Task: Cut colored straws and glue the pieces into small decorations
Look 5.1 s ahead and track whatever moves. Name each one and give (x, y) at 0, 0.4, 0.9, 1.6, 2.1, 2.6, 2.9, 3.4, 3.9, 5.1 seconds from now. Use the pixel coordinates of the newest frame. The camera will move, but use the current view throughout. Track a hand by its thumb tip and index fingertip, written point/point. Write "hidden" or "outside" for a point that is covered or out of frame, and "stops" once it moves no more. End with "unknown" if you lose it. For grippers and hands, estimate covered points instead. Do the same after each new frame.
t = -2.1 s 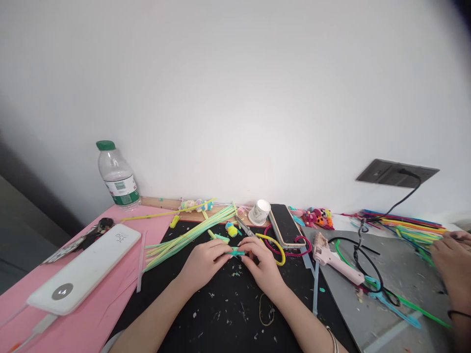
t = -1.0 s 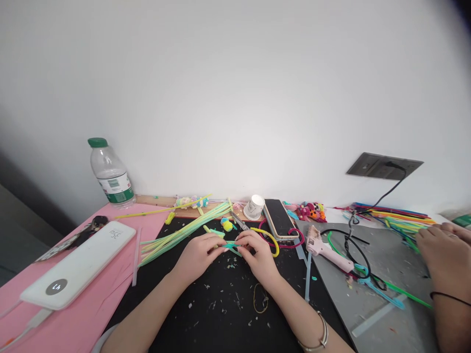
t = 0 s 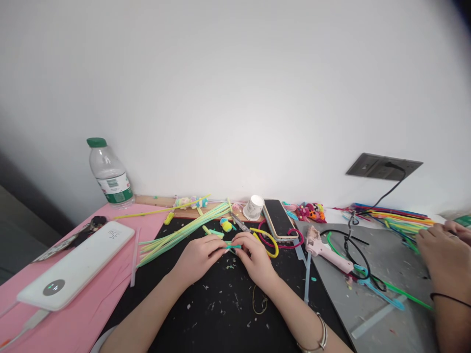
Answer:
teal pipe cleaner piece: (233, 246) (229, 245) (230, 244) (229, 244) (232, 248) (231, 247) (230, 246) (232, 243) (230, 265) (230, 265)
yellow-green pipe cleaner piece: hidden hidden hidden hidden hidden hidden hidden (213, 245) (213, 244) (230, 251)
left hand: (225, 249)/(229, 250) (224, 247)/(227, 250) (223, 247)/(225, 249) (224, 249)/(226, 250) (225, 251)/(228, 253) (224, 248)/(228, 251) (223, 248)/(226, 252) (209, 230)/(211, 227) (213, 242)/(215, 242) (231, 255)/(232, 250)
right hand: (237, 248)/(231, 249) (238, 247)/(233, 248) (238, 247)/(232, 245) (238, 247)/(234, 249) (236, 250)/(232, 250) (236, 249)/(232, 250) (236, 249)/(233, 251) (240, 245)/(234, 244) (244, 241)/(235, 239) (240, 245)/(239, 253)

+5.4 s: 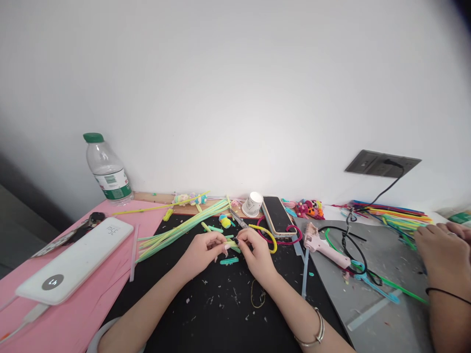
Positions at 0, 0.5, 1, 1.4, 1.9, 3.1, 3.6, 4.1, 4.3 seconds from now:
yellow-green pipe cleaner piece: (230, 244) (229, 251) (231, 238) (227, 232) (225, 232) (229, 229) stops
pink hot glue gun: (324, 246) (324, 246) (324, 246) (315, 240) (314, 237) (260, 241) stops
left hand: (230, 245)/(227, 248) (228, 257)/(224, 263) (226, 244)/(223, 251) (220, 234)/(222, 240) (218, 233)/(221, 239) (221, 236)/(223, 246) stops
right hand: (240, 240)/(239, 247) (238, 241)/(239, 250) (247, 235)/(242, 238) (317, 241)/(314, 230) (314, 247)/(318, 240) (255, 250)/(250, 248) (255, 250)/(252, 251) (256, 247)/(249, 238) (257, 247)/(249, 239)

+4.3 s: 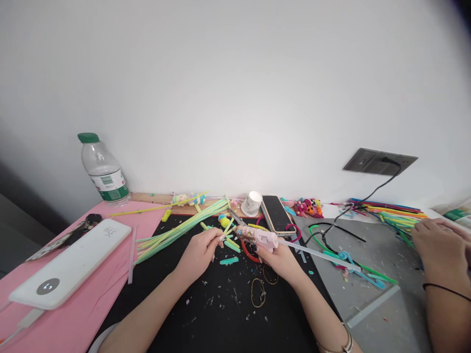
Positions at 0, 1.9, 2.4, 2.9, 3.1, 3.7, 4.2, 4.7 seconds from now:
pink hot glue gun: (262, 237) (259, 241) (258, 240) (263, 236) (258, 242) (263, 235) (290, 220) (315, 231)
right hand: (257, 246)/(249, 238) (253, 250)/(246, 243) (254, 249)/(246, 243) (258, 244)/(251, 236) (253, 251)/(246, 245) (259, 242)/(252, 234) (288, 228)/(289, 224) (322, 246)/(320, 232)

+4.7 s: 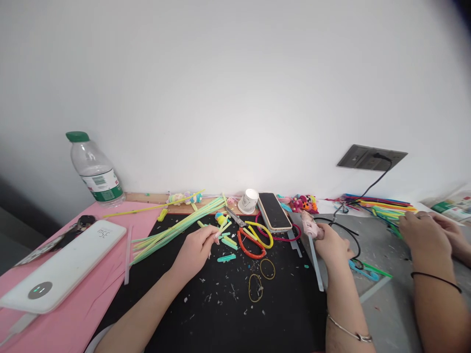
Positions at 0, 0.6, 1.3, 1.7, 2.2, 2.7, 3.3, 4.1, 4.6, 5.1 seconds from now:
yellow-green pipe cleaner piece: (224, 227) (230, 233) (230, 240) (230, 240) stops
pink hot glue gun: (310, 227) (315, 236) stops
left hand: (215, 233)/(218, 242) (223, 238)/(223, 249) (228, 242)/(225, 255) (228, 240)/(223, 254) (227, 246)/(228, 244) (226, 246)/(229, 248) (225, 246)/(228, 248) (226, 247)/(229, 248) (227, 246)/(230, 249) (227, 246)/(231, 244)
right hand: (317, 240)/(315, 227) (257, 232)/(255, 215) (237, 241)/(230, 236) (237, 241)/(232, 237) (236, 241)/(231, 241) (234, 243)/(230, 245) (235, 244)/(233, 245) stops

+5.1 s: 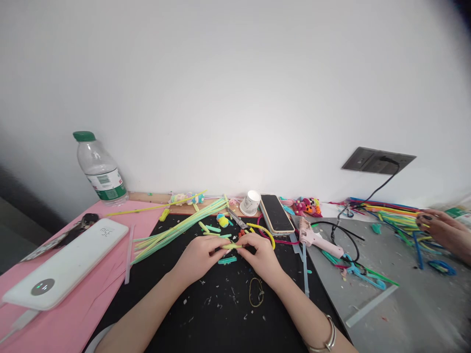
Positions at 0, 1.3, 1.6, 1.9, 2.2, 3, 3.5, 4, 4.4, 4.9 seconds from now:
left hand: (228, 248)/(232, 247) (227, 248)/(231, 252) (228, 248)/(232, 252) (226, 248)/(231, 253) (226, 248)/(229, 253) (225, 244)/(227, 250) (215, 236)/(219, 233) (216, 240)/(218, 241) (221, 239)/(224, 241) (227, 243)/(230, 245)
right hand: (238, 248)/(236, 248) (237, 248)/(235, 251) (237, 248)/(235, 251) (237, 247)/(235, 250) (239, 247)/(235, 249) (240, 246)/(237, 249) (240, 244)/(234, 241) (243, 240)/(238, 242) (243, 243)/(238, 232) (239, 246)/(237, 254)

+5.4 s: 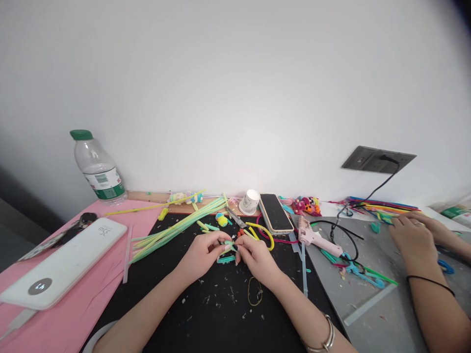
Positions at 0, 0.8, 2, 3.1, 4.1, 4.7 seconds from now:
right hand: (238, 246)/(236, 254) (237, 245)/(237, 249) (238, 243)/(240, 248) (235, 244)/(238, 249) (238, 243)/(240, 247) (244, 239)/(241, 243)

